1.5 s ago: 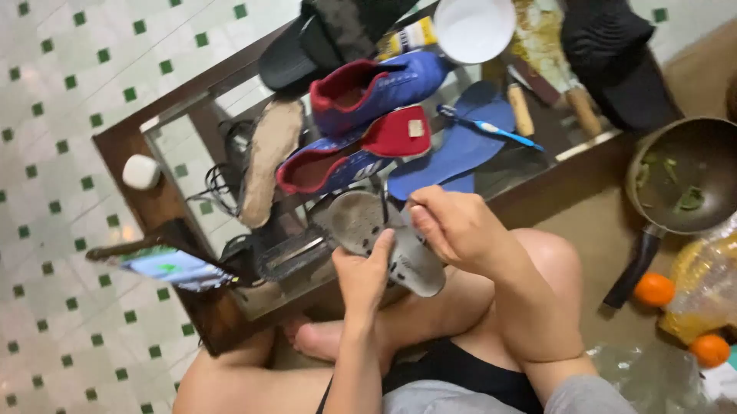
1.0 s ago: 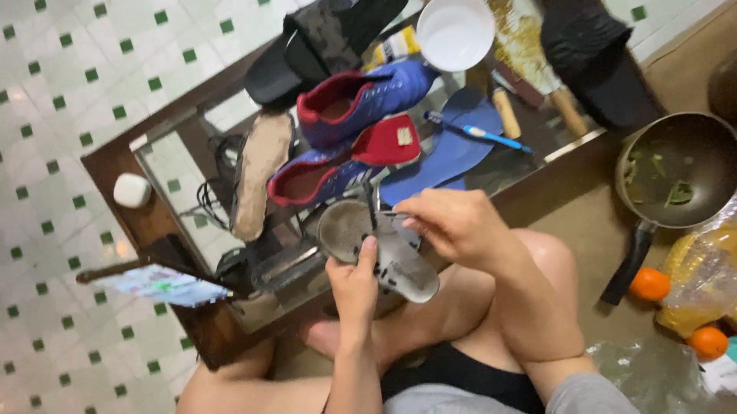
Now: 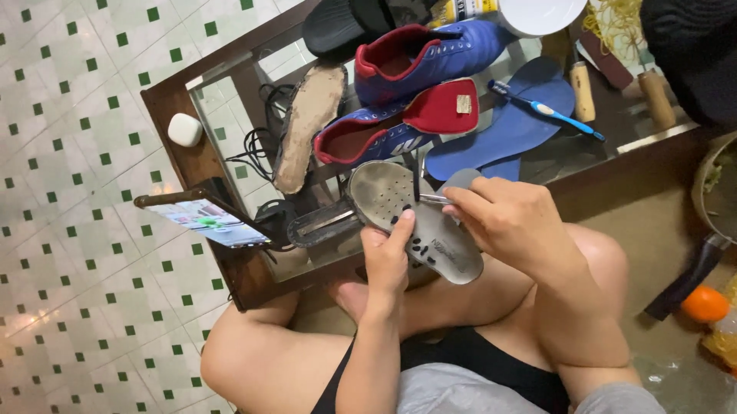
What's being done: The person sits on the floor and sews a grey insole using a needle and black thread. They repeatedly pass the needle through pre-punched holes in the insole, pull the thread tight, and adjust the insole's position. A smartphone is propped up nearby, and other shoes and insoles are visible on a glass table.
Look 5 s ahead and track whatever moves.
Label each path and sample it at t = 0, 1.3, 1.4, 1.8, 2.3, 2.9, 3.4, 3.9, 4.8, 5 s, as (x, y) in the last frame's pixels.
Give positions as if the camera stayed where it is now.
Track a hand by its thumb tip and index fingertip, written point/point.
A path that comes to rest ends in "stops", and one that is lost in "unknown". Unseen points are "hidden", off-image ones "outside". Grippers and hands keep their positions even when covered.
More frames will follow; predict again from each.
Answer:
long metal needle tool: (438, 200) (440, 202) (440, 202) (449, 205) (478, 216) (512, 227) (523, 184) (567, 139) (443, 230) (440, 233)
thick black thread: (416, 181) (424, 183) (424, 183) (429, 184) (457, 195) (488, 218) (506, 180) (496, 165) (441, 241) (441, 245)
left hand: (408, 216)/(407, 200) (414, 213)/(405, 195) (416, 212)/(407, 195) (419, 209)/(406, 200) (427, 205)/(410, 210) (408, 209)/(412, 212) (408, 209)/(409, 212) (400, 209)/(403, 216) (413, 223)/(410, 214) (409, 222)/(410, 216)
right hand: (452, 202)/(447, 195) (450, 197)/(453, 203) (452, 196)/(457, 206) (463, 196)/(465, 207) (486, 210)/(484, 215) (517, 211)/(512, 221) (522, 184)/(522, 184) (572, 143)/(565, 151) (457, 230)/(475, 254) (454, 231)/(472, 255)

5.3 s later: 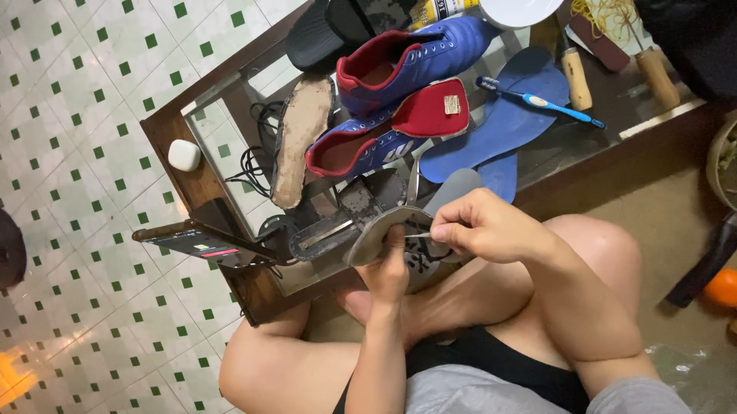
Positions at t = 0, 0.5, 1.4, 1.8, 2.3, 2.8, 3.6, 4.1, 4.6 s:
worn grey perforated insole: (394, 225) (396, 227) (392, 242) (395, 253) (398, 251) (395, 262) stops
long metal needle tool: (423, 235) (424, 240) (433, 224) (417, 231) (418, 233) (422, 232) (419, 241) (424, 223) (424, 236)
thick black thread: (425, 248) (426, 251) (408, 261) (404, 268) (406, 268) (394, 277) (392, 276) (406, 244) (406, 240)
left hand: (400, 223)/(402, 213) (401, 221)/(412, 213) (384, 231)/(387, 234) (387, 233)/(382, 240) (399, 236)/(388, 237) (384, 249)/(381, 241) (381, 249)/(382, 241) (384, 262)/(387, 255) (394, 253)/(386, 245)
right hand: (435, 233)/(454, 255) (433, 237)/(444, 255) (444, 223)/(435, 231) (428, 229)/(423, 239) (426, 230)/(426, 243) (432, 226)/(432, 242) (426, 234)/(429, 249) (431, 217)/(434, 232) (432, 233)/(426, 243)

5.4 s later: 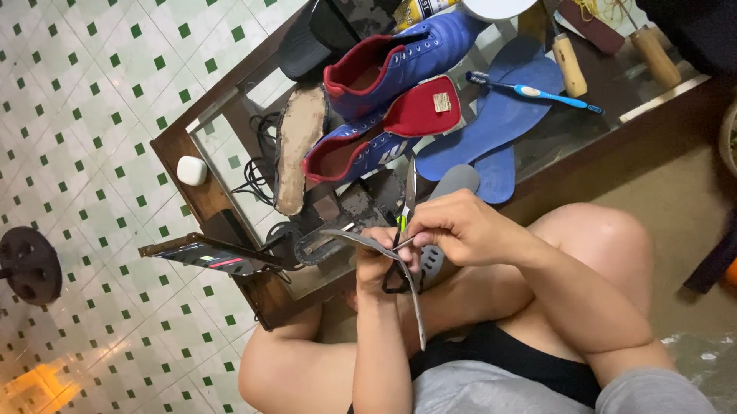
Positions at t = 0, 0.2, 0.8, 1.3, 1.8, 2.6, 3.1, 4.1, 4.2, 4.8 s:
worn grey perforated insole: (393, 256) (394, 256) (335, 253) (322, 252) (330, 254) (379, 250) (366, 255) (380, 258) stops
long metal needle tool: (405, 243) (404, 242) (379, 235) (353, 239) (361, 239) (387, 223) (393, 212) (399, 242) (400, 241) (404, 228)
thick black thread: (393, 276) (390, 270) (356, 258) (333, 259) (348, 256) (385, 250) (377, 241) (386, 233) (388, 232) (392, 229)
left hand: (389, 257)/(385, 245) (385, 258)/(382, 247) (339, 239)/(254, 258) (305, 235)/(245, 262) (321, 239)/(251, 261) (379, 238)/(367, 225) (366, 245)/(363, 239) (365, 251)/(358, 245) (367, 252)/(360, 246) (376, 252)/(370, 246)
right hand: (411, 237)/(417, 254) (409, 235)/(415, 252) (384, 232)/(388, 242) (359, 232)/(363, 243) (365, 233)/(371, 244) (390, 219)/(397, 232) (396, 209)/(399, 223) (412, 241)/(410, 255) (410, 242)/(413, 256) (414, 222)/(423, 240)

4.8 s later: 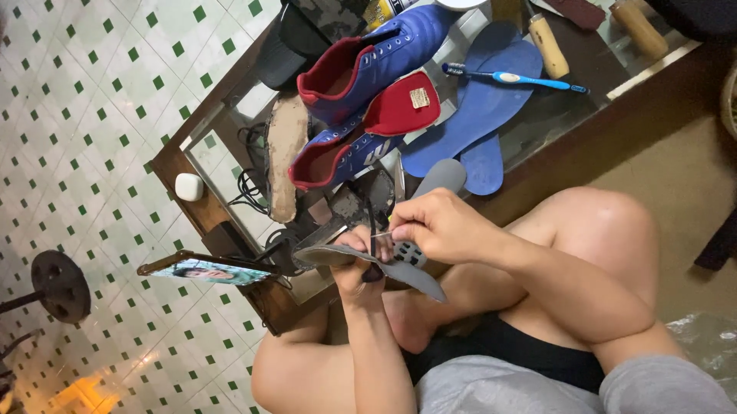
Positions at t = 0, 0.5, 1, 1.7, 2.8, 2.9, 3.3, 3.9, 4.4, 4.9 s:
worn grey perforated insole: (372, 263) (373, 261) (374, 265) (375, 262) (380, 257) (381, 254) (384, 243) (390, 244) (387, 247) (374, 255)
long metal needle tool: (385, 235) (389, 242) (384, 240) (389, 248) (390, 206) (390, 202) (406, 180) (405, 179) (398, 185) (428, 199)
thick black thread: (373, 237) (375, 238) (371, 235) (378, 245) (380, 226) (380, 224) (395, 190) (396, 186) (393, 193) (399, 205)
left hand: (364, 258)/(359, 252) (363, 255)/(357, 252) (369, 265)/(359, 258) (367, 260)/(360, 256) (373, 259)/(365, 253) (372, 255)/(364, 252) (365, 239)/(358, 219) (400, 235)/(380, 223) (396, 240)/(378, 236) (383, 248)/(369, 246)
right hand: (394, 228)/(405, 245) (401, 237)/(401, 251) (393, 233)/(403, 249) (399, 246)/(405, 260) (401, 202)/(404, 219) (400, 200)/(406, 216) (416, 184)/(424, 199) (418, 184)/(421, 198) (413, 189)/(413, 200) (441, 200)/(443, 204)

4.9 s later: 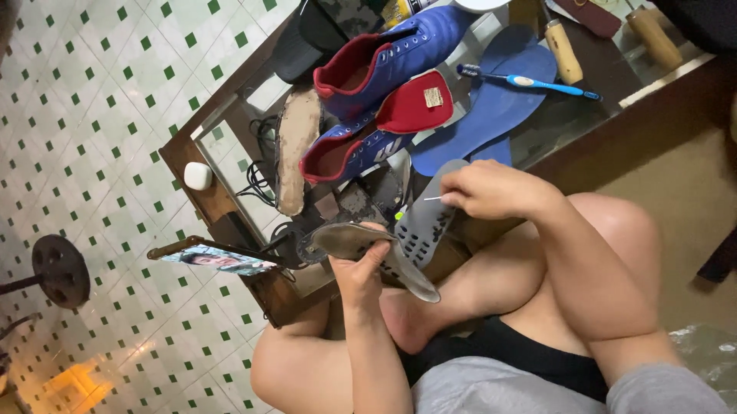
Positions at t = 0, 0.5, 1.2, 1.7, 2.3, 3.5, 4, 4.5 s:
worn grey perforated insole: (380, 250) (378, 252) (371, 265) (368, 271) (381, 254) (388, 256) (389, 259) (394, 260)
long metal needle tool: (435, 198) (414, 210) (412, 180) (425, 150) (432, 152) (455, 198) (460, 203) (460, 208)
thick black thread: (407, 201) (398, 207) (396, 207) (405, 191) (409, 184) (398, 192) stops
left hand: (389, 243)/(375, 240) (388, 244)/(373, 242) (390, 260)/(371, 256) (389, 266)/(371, 264) (377, 256)/(355, 230) (392, 245)/(381, 237) (394, 246)/(384, 240) (398, 250)/(389, 243)
right hand: (449, 199)/(450, 203) (426, 200)/(432, 219) (423, 184)/(426, 193) (438, 158)/(436, 167) (444, 154)/(446, 166) (434, 206)/(435, 223) (435, 212)/(439, 224) (434, 215)/(437, 227)

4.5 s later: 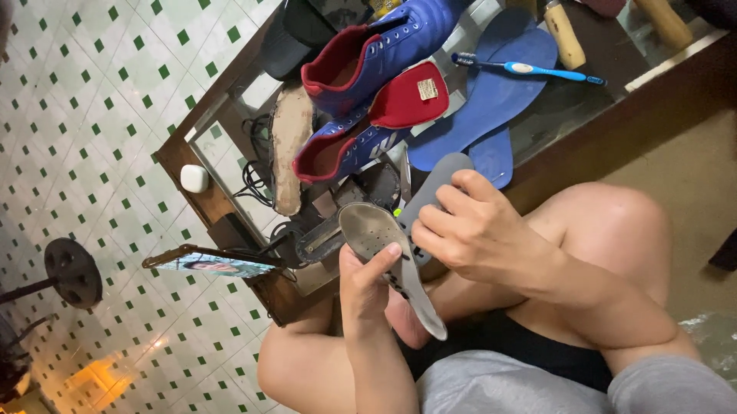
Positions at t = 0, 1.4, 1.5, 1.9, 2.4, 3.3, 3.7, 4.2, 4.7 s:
worn grey perforated insole: (393, 259) (390, 253) (396, 254) (406, 252) (410, 252) (402, 250) (403, 251) (411, 258) (409, 247)
thick black thread: (396, 192) (400, 207) (401, 203) (401, 197) (414, 210) (409, 209) (410, 212) (398, 194) (399, 197)
left hand: (397, 249)/(387, 241) (384, 240)/(374, 229) (390, 240)/(382, 229) (394, 246)/(386, 228) (409, 237)/(397, 224) (398, 237)/(381, 223) (397, 239)/(388, 225) (390, 249)/(393, 214) (403, 236)/(389, 219)
right hand: (425, 218)/(431, 228) (420, 209)/(421, 221) (421, 210)/(430, 228) (424, 213)/(425, 226) (439, 207)/(419, 236) (417, 211)/(429, 227) (423, 218)/(422, 235) (410, 213)/(412, 222) (405, 217)/(414, 226)

